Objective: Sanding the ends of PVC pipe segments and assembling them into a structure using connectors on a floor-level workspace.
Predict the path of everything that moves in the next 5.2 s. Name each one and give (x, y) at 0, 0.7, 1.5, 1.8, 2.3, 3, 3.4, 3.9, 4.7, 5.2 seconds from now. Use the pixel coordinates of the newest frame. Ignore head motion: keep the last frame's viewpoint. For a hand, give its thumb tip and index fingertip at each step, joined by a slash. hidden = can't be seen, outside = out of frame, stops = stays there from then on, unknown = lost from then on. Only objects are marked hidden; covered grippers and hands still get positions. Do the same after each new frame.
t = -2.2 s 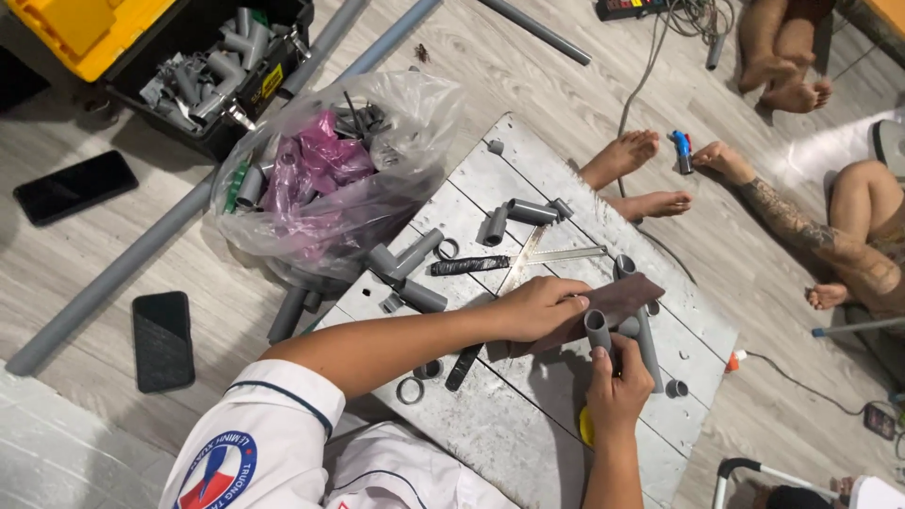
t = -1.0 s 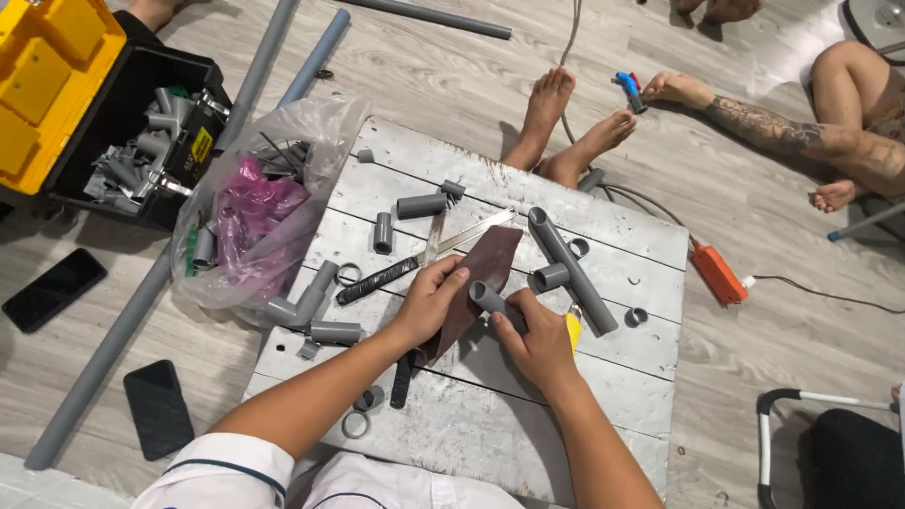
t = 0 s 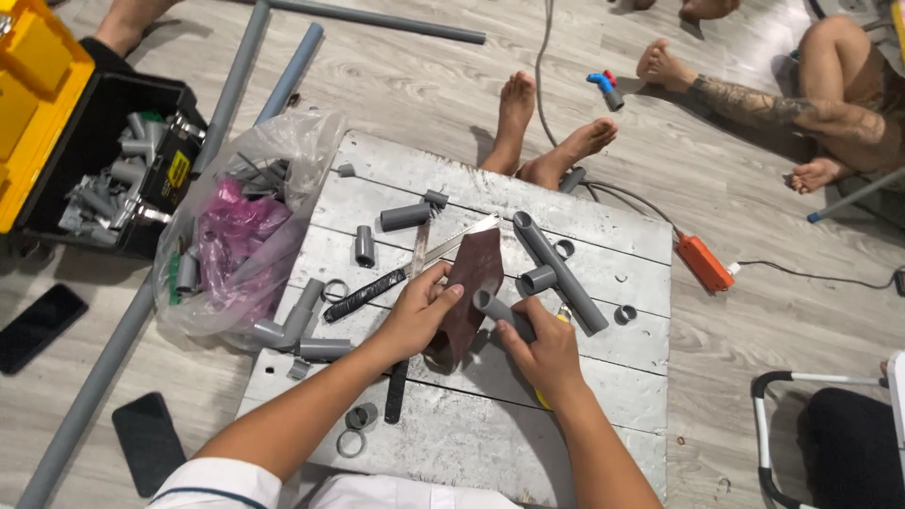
folded brown sandpaper: (470, 290) (465, 288) (459, 305) (460, 308) (444, 310) stops
clear plastic bag of fittings: (243, 233) (243, 233) (243, 233) (243, 233) (243, 233) (230, 244) (233, 247) (236, 244) (230, 257) (230, 257)
left hand: (452, 289)/(463, 286) (452, 280)/(466, 274) (455, 300)/(464, 293) (455, 304)/(457, 284) (279, 179)/(223, 85) (293, 251)/(284, 228) (287, 265)/(282, 236) (262, 268)/(252, 245) (318, 433)/(301, 411) (319, 448)/(304, 416)

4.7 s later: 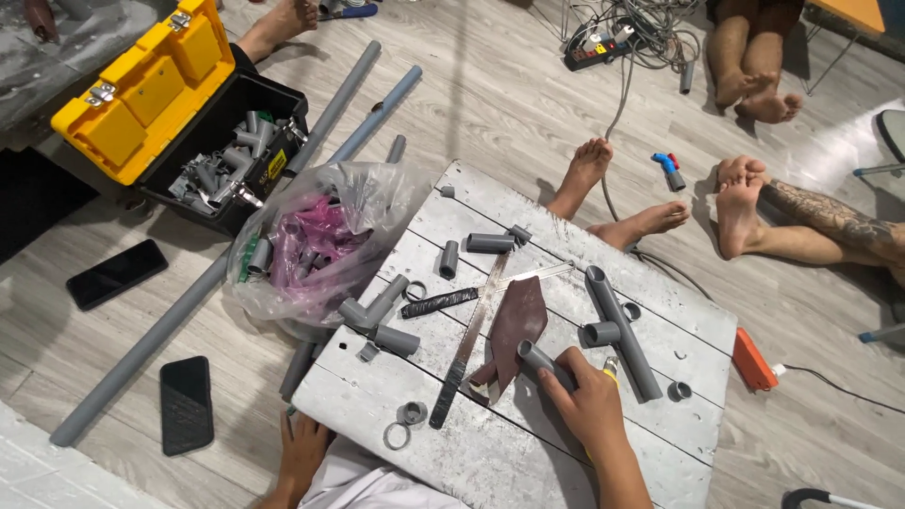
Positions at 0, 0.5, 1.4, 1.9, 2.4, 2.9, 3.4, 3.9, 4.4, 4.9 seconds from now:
gray PVC pipe segment: (542, 363) (546, 366) (585, 372) (614, 410) (657, 411) (647, 436) (694, 444) (662, 374) (669, 498) outside
left hand: (336, 434)/(327, 407) (335, 448)/(331, 412) (328, 436)/(322, 396) (348, 320)/(343, 300) (380, 315)/(373, 300) (344, 461)/(342, 424) (341, 466)/(339, 431) (346, 464)/(340, 420) (358, 455)/(343, 413) (359, 452)/(344, 414)
right hand: (543, 374)/(560, 372) (548, 378)/(565, 374) (584, 384)/(600, 385) (613, 416)/(626, 405) (662, 429)/(670, 425) (642, 444)/(663, 439) (684, 451)/(705, 450) (645, 378)/(673, 383) (653, 503)/(676, 499) outside

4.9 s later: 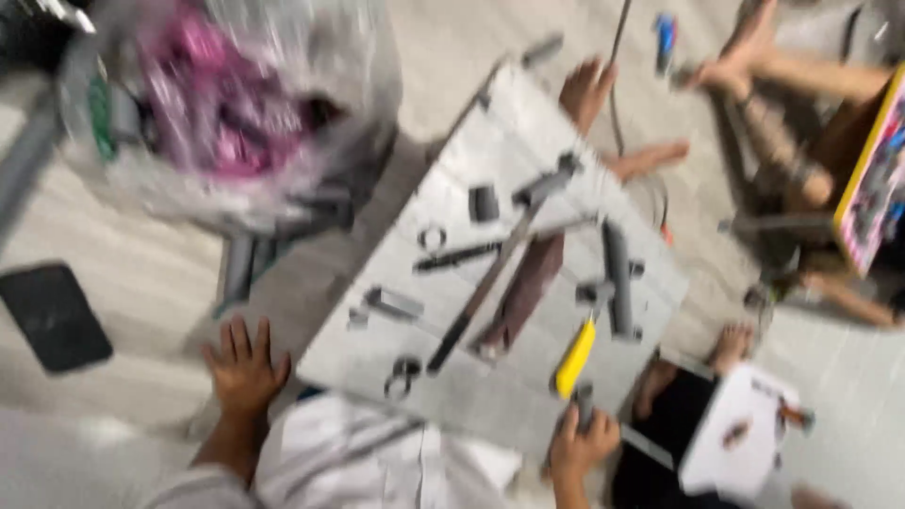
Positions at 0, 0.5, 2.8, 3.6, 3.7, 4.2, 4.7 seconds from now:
gray PVC pipe segment: (583, 406) (605, 389) outside (658, 441) (661, 434) (646, 428) (635, 423)
low white plank table: (502, 290) (502, 290) (502, 290) (501, 308) (513, 306) (514, 312) (485, 320)
left hand: (287, 356)/(264, 323) (289, 361)/(259, 330) (121, 334)/(126, 295) (205, 305)/(212, 266) (241, 320)/(241, 275) (276, 316)/(282, 272) (217, 312)/(231, 289)
right hand: (575, 410)/(589, 413) (593, 388)/(609, 388) outside (641, 437)/(643, 439) (647, 437)/(662, 431) (631, 425)/(623, 422) (613, 421)/(612, 427)

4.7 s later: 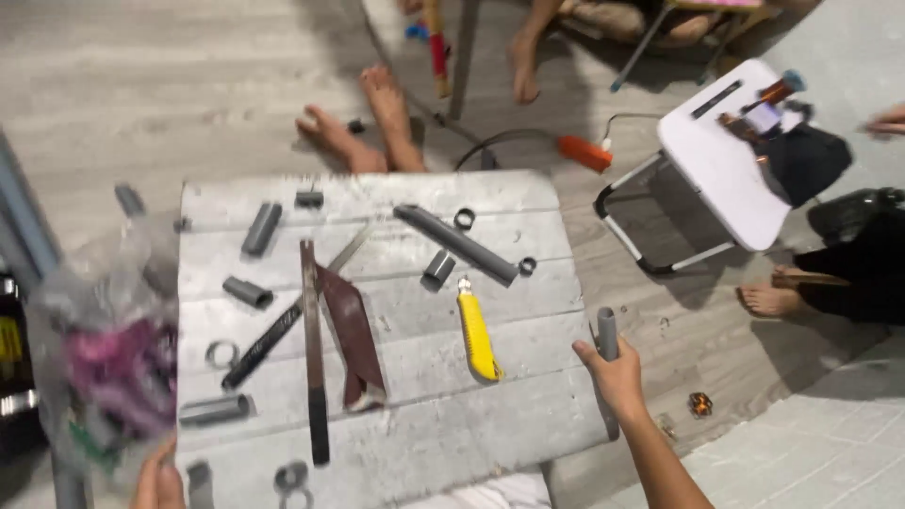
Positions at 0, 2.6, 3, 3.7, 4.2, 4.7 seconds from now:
gray PVC pipe segment: (607, 334) (580, 325) (582, 332) (566, 237) (533, 254) (429, 292)
folded brown sandpaper: (349, 334) (349, 334) (349, 334) (349, 334) (349, 334) (385, 280)
low white plank table: (389, 336) (368, 344) (362, 338) (390, 366) stops
right hand: (579, 348)/(591, 352) (566, 336)/(578, 327) (573, 347)/(581, 336) (571, 249)/(552, 219) (528, 263)/(528, 241) (430, 309)/(434, 281)

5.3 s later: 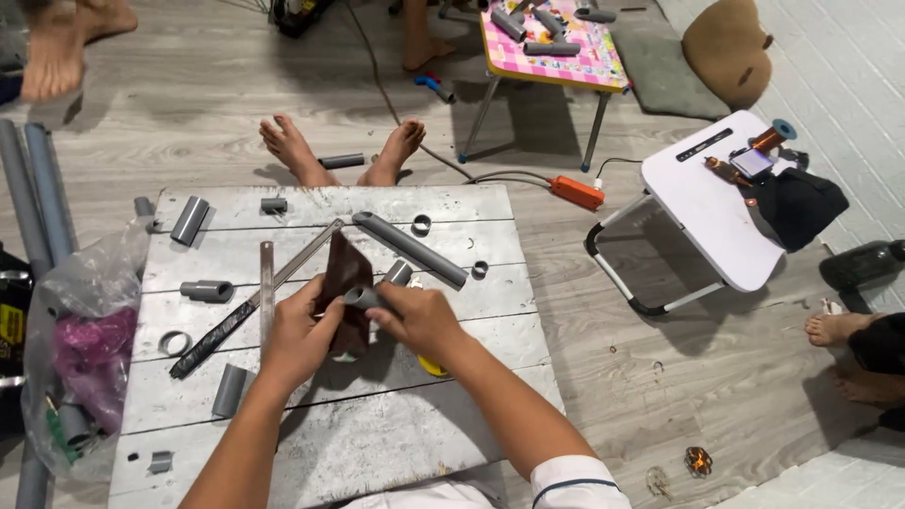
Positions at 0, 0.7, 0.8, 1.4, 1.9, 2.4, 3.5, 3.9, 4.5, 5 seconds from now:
gray PVC pipe segment: (368, 298) (370, 291) (367, 299) (373, 300) (361, 315) (355, 325) (366, 319) (376, 316) (368, 320) (380, 311)
folded brown sandpaper: (346, 286) (348, 297) (350, 299) (348, 308) (348, 317) (348, 308) (345, 321) (348, 317) (348, 326) (343, 323)
left hand: (337, 304)/(347, 278) (329, 305)/(344, 273) (330, 306)/(344, 272) (331, 297)/(350, 288) (332, 296)/(349, 291) (332, 297)/(346, 289) (333, 299)/(348, 297) (335, 299)/(349, 300) (339, 302)/(356, 309) (338, 304)/(349, 309)
right hand: (374, 308)/(382, 289) (378, 303)/(388, 289) (373, 308)/(384, 297) (377, 300)/(393, 299) (374, 309)/(382, 297) (371, 316)/(382, 312) (374, 311)/(397, 313) (377, 317)/(399, 322) (371, 319)/(394, 319) (373, 320)/(398, 314)

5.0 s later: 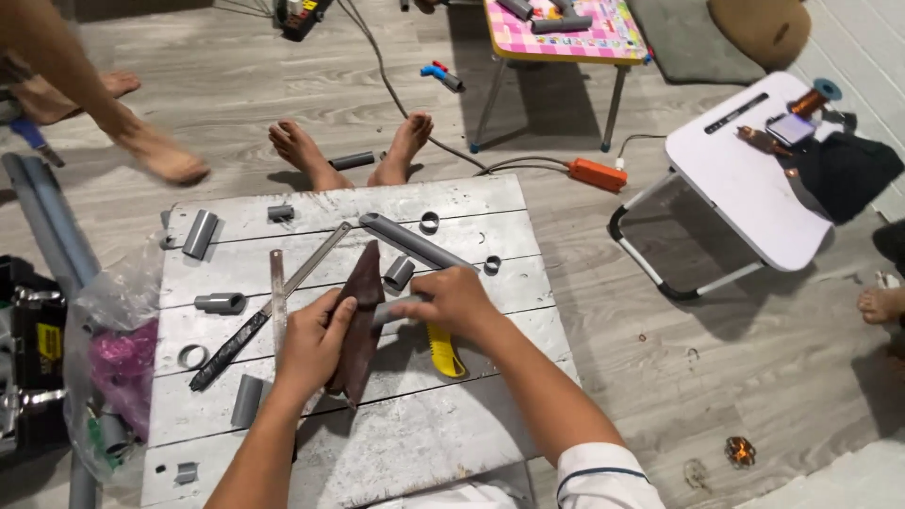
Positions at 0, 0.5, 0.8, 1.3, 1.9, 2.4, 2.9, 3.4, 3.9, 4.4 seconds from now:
gray PVC pipe segment: (394, 310) (381, 321) (384, 320) (392, 307) (381, 322) (390, 311) (393, 305) (375, 319) (385, 324) (391, 315)

